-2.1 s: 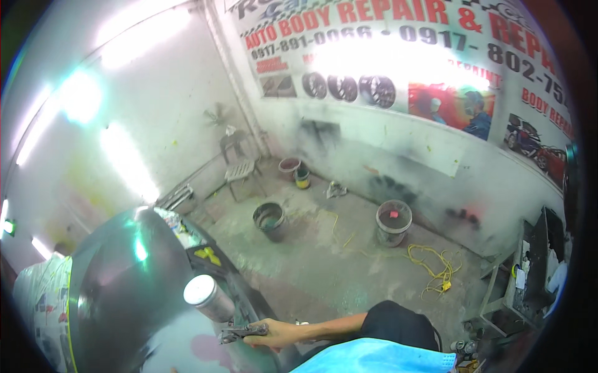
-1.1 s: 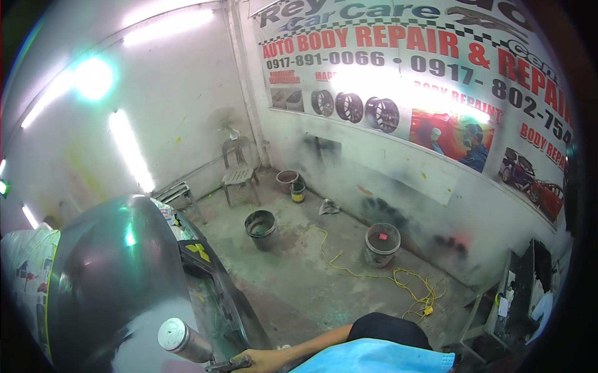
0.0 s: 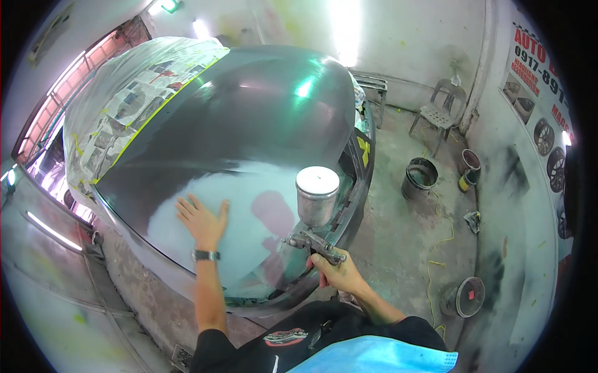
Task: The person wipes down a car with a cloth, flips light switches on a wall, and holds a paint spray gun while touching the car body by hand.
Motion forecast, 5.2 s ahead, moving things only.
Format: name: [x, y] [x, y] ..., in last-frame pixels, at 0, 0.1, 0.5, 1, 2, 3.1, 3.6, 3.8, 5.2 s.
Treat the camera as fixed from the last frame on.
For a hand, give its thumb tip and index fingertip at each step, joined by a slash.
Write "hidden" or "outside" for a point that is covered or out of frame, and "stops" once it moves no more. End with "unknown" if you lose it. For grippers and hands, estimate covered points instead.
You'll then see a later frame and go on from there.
metal paint spray gun with cup: [316, 224] [313, 223] [323, 225] [322, 227] [354, 226] [261, 258] [246, 263] [236, 258] [275, 210]
left hand: [225, 203]/[186, 195] [243, 223]/[201, 211] [318, 244]/[303, 214] [210, 224]/[176, 220] [310, 190]/[282, 161] [280, 303]/[273, 280] [276, 297]/[266, 273] [258, 286]/[247, 260] [214, 181]/[185, 164]
right hand: [313, 255]/[310, 265] [313, 253]/[310, 265] [330, 257]/[325, 260] [331, 257]/[323, 255] [348, 260]/[341, 256] [269, 289]/[267, 284] [253, 292]/[254, 287] [243, 290]/[244, 286] [271, 242]/[270, 250]

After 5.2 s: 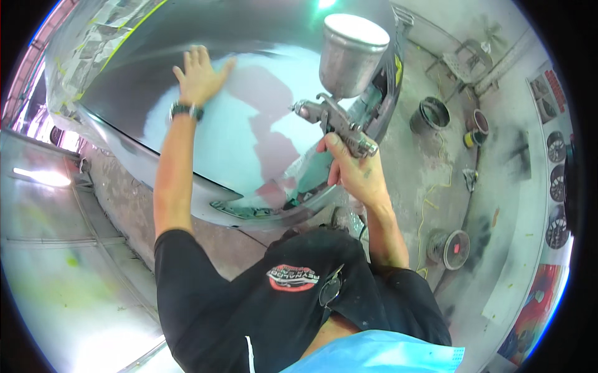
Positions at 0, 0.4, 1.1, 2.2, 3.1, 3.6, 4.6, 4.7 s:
metal paint spray gun with cup: [340, 97] [384, 97] [382, 103] [412, 140] [367, 133] [383, 134] [339, 152] [341, 152]
left hand: [238, 65]/[201, 46] [325, 107]/[315, 67] [279, 97]/[265, 61] [359, 94]/[350, 58] [261, 113]/[220, 89] [334, 135]/[322, 96] [182, 128]/[148, 117] [183, 124]/[149, 116]
right hand: [331, 134]/[323, 146] [370, 129]/[361, 142] [371, 134]/[364, 147] [399, 170]/[392, 173] [364, 168]/[356, 176] [381, 169]/[370, 166] [339, 197]/[333, 194] [340, 195]/[334, 192]

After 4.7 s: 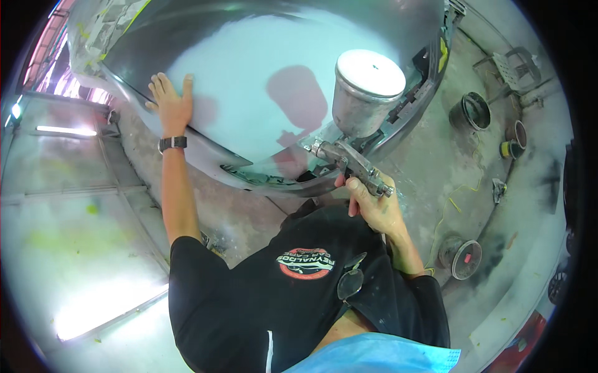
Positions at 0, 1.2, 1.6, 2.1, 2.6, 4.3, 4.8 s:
metal paint spray gun with cup: [354, 132] [450, 150] [405, 156] [357, 142] [424, 117] [398, 78] [394, 82]
left hand: [198, 85]/[165, 77] [306, 115]/[299, 71] [214, 130]/[177, 119] [338, 203]/[340, 190] [386, 162]/[381, 153] unknown
right hand: [343, 180]/[340, 174] [432, 176]/[421, 180] [394, 196]/[387, 196] [355, 188]/[350, 186] [421, 167]/[406, 158] [416, 115]/[405, 116] [410, 122]/[402, 123]

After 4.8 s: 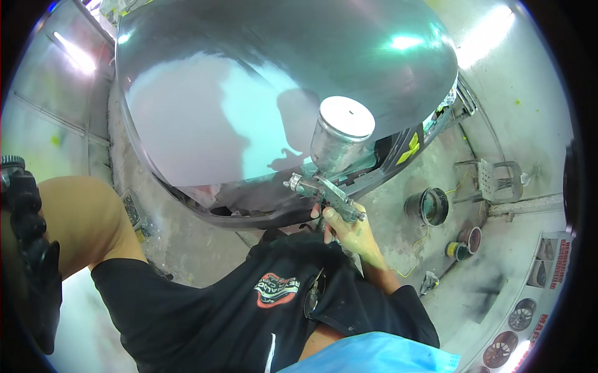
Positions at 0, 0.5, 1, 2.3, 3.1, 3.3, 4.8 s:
metal paint spray gun with cup: [329, 168] [315, 168] [323, 158] [443, 160] [424, 132] [406, 106] [240, 36]
right hand: [323, 212]/[319, 208] [312, 210]/[305, 203] [316, 204]/[309, 185] [431, 177]/[419, 170] [411, 161]/[398, 158] [395, 135]/[380, 138] [236, 66]/[240, 72]

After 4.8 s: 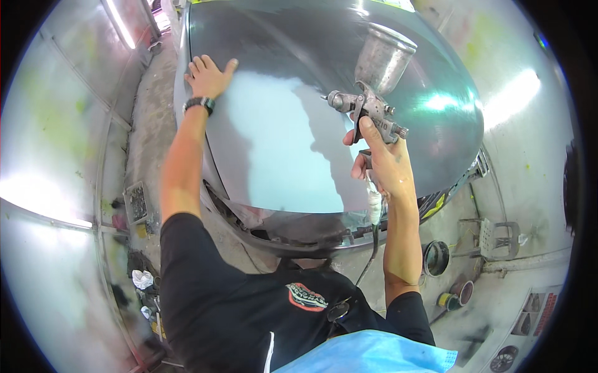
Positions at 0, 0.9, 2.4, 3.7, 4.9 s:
metal paint spray gun with cup: [372, 90] [407, 131] [352, 226] [221, 187] [163, 136]
left hand: [242, 66]/[212, 55] [347, 157]/[353, 114] [295, 177]/[266, 151] [203, 254]/[201, 252] [166, 143]/[177, 134]
right hand: [366, 118]/[356, 119] [397, 165]/[386, 162] [344, 262]/[334, 253] [197, 208]/[207, 206] [151, 148]/[160, 146]

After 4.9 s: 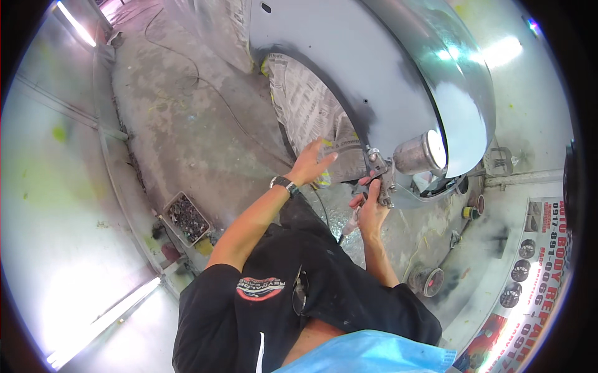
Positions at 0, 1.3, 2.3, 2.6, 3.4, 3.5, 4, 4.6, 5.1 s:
metal paint spray gun with cup: [396, 164] [363, 94] [379, 85] [386, 95] [420, 159] [431, 160] [482, 129] [477, 129] [480, 156]
left hand: [335, 158]/[318, 138] [272, 41]/[271, 51] outside outside [253, 126]/[252, 131] [265, 126]/[263, 137] [283, 110]/[290, 126] [357, 46]/[380, 39] [444, 110]/[469, 101]
right hand: [377, 181]/[372, 173] [338, 100]/[337, 107] [348, 93]/[350, 89] [354, 101]/[355, 97] [396, 155]/[385, 147] [411, 156]/[401, 149] [469, 120]/[454, 122] [462, 117]/[450, 123] [466, 144]/[447, 145]

